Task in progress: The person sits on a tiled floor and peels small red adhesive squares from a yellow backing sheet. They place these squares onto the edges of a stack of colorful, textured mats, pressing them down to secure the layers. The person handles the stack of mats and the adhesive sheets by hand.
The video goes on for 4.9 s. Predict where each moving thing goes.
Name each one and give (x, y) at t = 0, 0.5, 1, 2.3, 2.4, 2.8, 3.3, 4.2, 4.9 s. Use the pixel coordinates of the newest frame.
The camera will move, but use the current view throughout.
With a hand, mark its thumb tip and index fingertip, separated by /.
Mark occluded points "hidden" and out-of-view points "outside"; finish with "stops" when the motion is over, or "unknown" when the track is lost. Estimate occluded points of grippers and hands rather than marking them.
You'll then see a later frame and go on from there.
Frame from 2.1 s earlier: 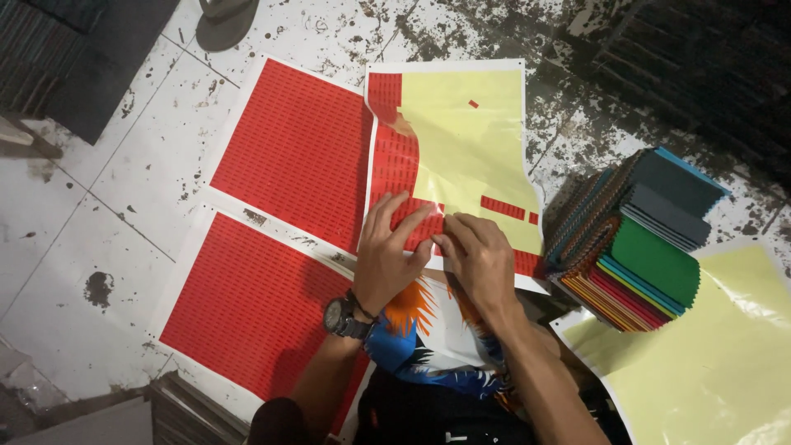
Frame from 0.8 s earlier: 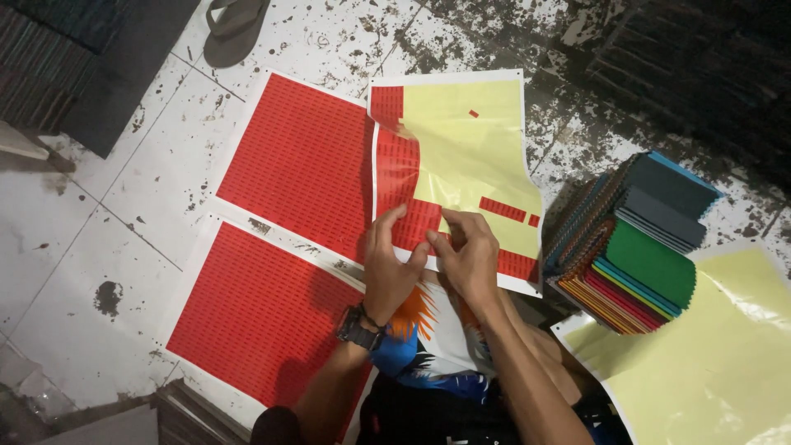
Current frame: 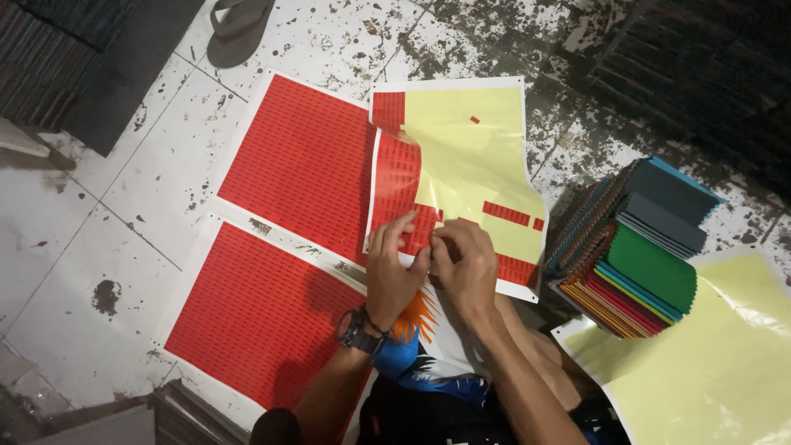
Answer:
left hand: (429, 252)/(416, 212) (427, 238)/(390, 204) (436, 238)/(394, 189) (432, 251)/(419, 199) (432, 253)/(416, 199) (422, 231)/(375, 195) (419, 252)/(383, 193) (420, 246)/(370, 211) (417, 254)/(386, 197)
right hand: (435, 239)/(436, 233) (441, 249)/(437, 220) (431, 246)/(440, 226) (435, 238)/(438, 228) (437, 241)/(436, 232) (431, 242)/(437, 210) (425, 248)/(431, 225) (434, 274)/(421, 237) (418, 243)/(424, 226)

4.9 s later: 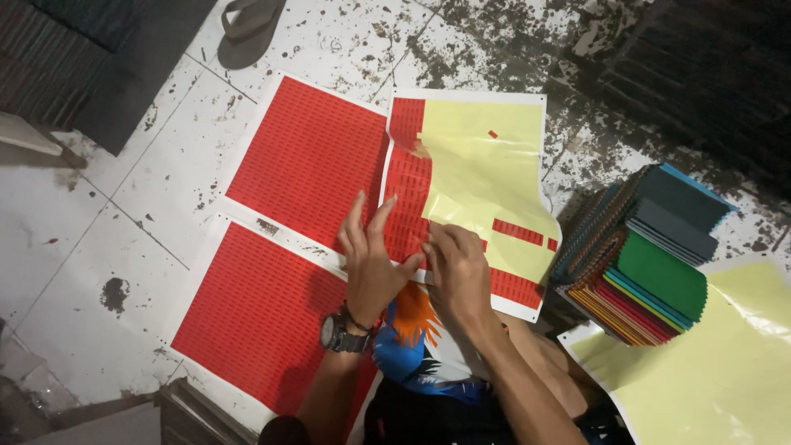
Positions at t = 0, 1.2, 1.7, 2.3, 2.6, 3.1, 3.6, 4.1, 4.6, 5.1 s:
yellow backing sheet with red stickers: (468, 200) (465, 201) (463, 198) (463, 202) (465, 201) (464, 200) (460, 196) (466, 193) (467, 191) (473, 176)
left hand: (422, 256)/(392, 199) (430, 258)/(388, 204) (424, 257)/(389, 205) (357, 226)/(331, 201) (407, 247)/(366, 193) (414, 251)/(374, 195) (413, 256)/(375, 200) (429, 248)/(383, 201) (425, 249)/(381, 199) (403, 206)/(410, 156)
right hand: (423, 245)/(429, 228) (424, 246)/(429, 233) (429, 251)/(421, 245) (386, 269)/(413, 230) (417, 239)/(425, 223) (421, 237)/(422, 229) (421, 261)/(417, 234) (425, 240)/(437, 220) (427, 242)/(426, 238) (442, 271)/(470, 233)

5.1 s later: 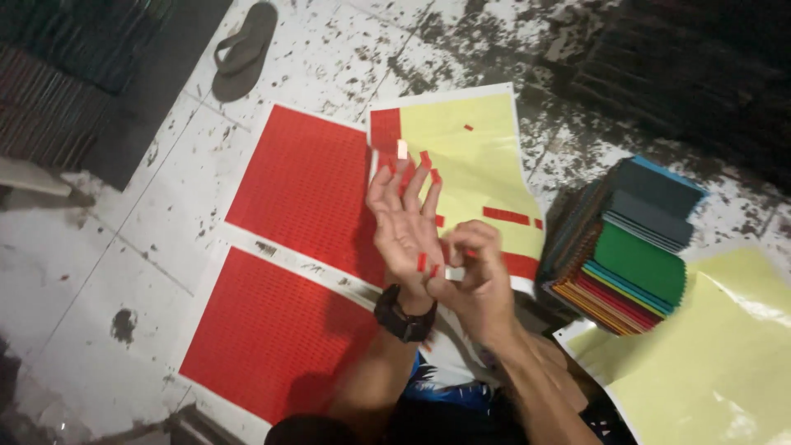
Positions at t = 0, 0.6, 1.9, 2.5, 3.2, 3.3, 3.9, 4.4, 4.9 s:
small red sticker: hidden hidden (649, 194) (630, 171) (629, 173) (628, 173) hidden hidden hidden
small red sticker: hidden (728, 149) (652, 147) hidden hidden hidden (633, 164) (636, 171) (619, 176)
left hand: (379, 217)/(385, 170) (695, 180)/(688, 218) (642, 158)/(644, 194) (605, 183)/(607, 180) (601, 179)/(618, 177) (601, 179)/(617, 177) (595, 165)/(639, 136) (604, 166)/(625, 139) (590, 182)/(614, 175)
right hand: (425, 276)/(448, 238) (694, 231)/(695, 218) (658, 203)/(652, 200) (639, 178)/(635, 184) (645, 185)/(642, 175) (643, 186)/(642, 178) (643, 205)/(642, 194) (642, 182)/(637, 180) (620, 186)/(618, 188)

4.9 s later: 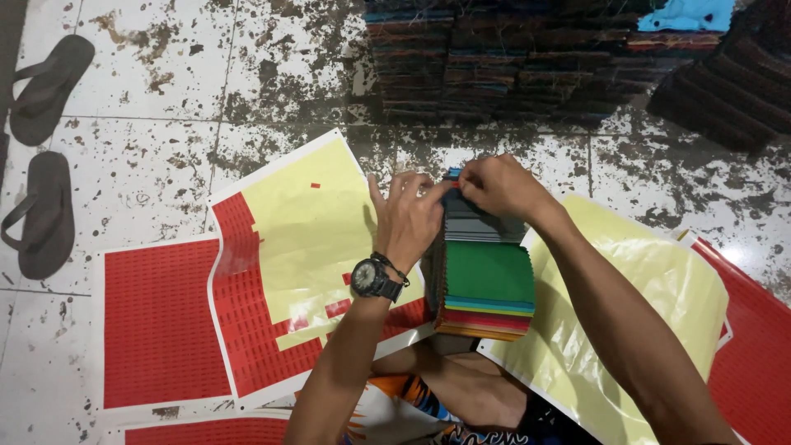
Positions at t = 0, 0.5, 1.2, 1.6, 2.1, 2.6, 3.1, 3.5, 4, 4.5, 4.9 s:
small red sticker: hidden hidden (435, 178) (457, 195) (456, 183) (456, 182) (457, 181) (457, 181) hidden hidden hidden
left hand: (432, 203)/(447, 188) (438, 196)/(452, 189) (412, 197)/(420, 153) (430, 200)/(458, 158) (441, 196)/(440, 194) (431, 196)/(447, 188) (430, 199)/(452, 186) (410, 200)/(427, 167) (437, 194)/(453, 152) (433, 189)/(444, 180) (431, 194)/(438, 190)
right hand: (462, 190)/(463, 190) (472, 188)/(473, 177) (478, 225)/(478, 212) (468, 199)/(463, 199) (462, 187)/(462, 189) (458, 190)/(458, 190) (470, 187)/(475, 179) (471, 184)/(474, 180) (474, 195)/(468, 194) (467, 191)/(465, 190) (462, 188)/(463, 189)

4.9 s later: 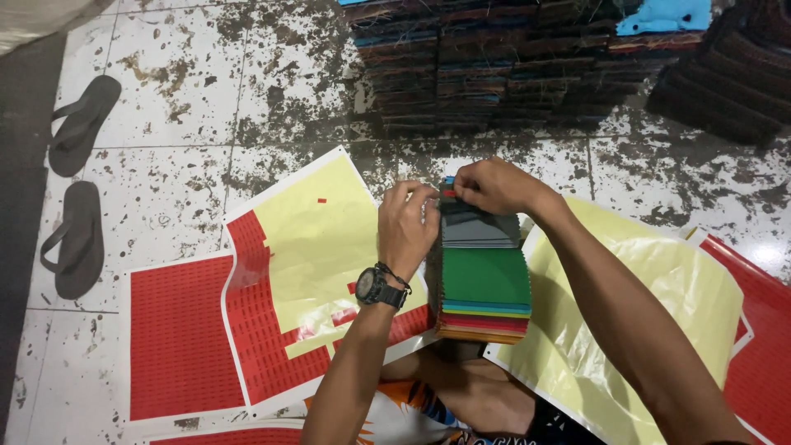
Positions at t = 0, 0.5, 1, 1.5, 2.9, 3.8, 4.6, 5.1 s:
small red sticker: hidden hidden hidden hidden hidden hidden (439, 206) (461, 204)
left hand: (428, 203)/(435, 200) (428, 211)/(448, 197) (417, 209)/(433, 190) (413, 203)/(424, 188) (433, 192)/(438, 187) (434, 204)/(449, 195) (435, 145)/(460, 127) (461, 148)/(473, 141)
right hand: (459, 196)/(461, 197) (461, 198)/(465, 193) (471, 195)/(472, 182) (477, 193)/(482, 192) (462, 196)/(460, 196) (477, 194)/(474, 185) (468, 213)/(463, 199) (465, 206)/(466, 206)

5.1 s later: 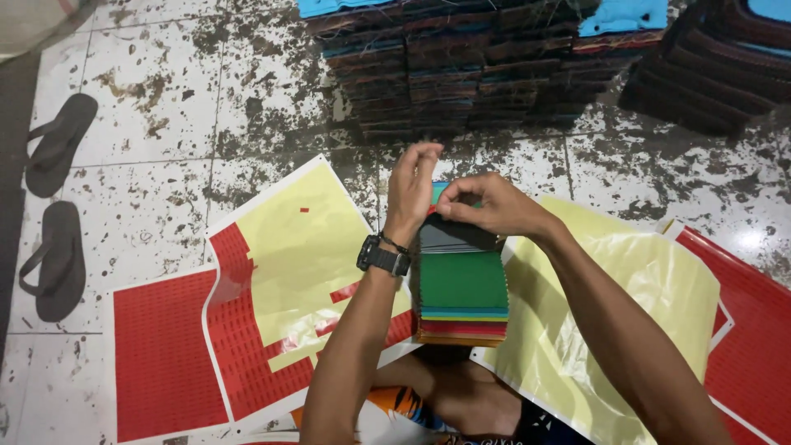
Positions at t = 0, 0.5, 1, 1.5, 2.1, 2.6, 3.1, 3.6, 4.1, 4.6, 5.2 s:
small red sticker: (431, 210) (423, 198) (424, 196) (424, 195) (424, 195) hidden hidden hidden hidden hidden hidden
left hand: (432, 154)/(444, 147) (417, 199)/(419, 201) (410, 210)/(412, 204) (405, 205)/(421, 202) (401, 206)/(416, 185) (413, 206)/(429, 195) (415, 210)/(425, 204) (399, 266)/(408, 199) (445, 340)/(457, 304) (447, 331)/(439, 295) (409, 331)/(435, 260)
right hand: (437, 212)/(438, 211) (437, 199)/(436, 202) (432, 199)/(433, 199) (433, 202)/(436, 200) (444, 200)/(447, 194) (460, 253)/(430, 197) (458, 236)/(419, 174) (458, 210)/(459, 197) (462, 226)/(464, 210) (470, 378)/(452, 273) (471, 343)/(458, 274)

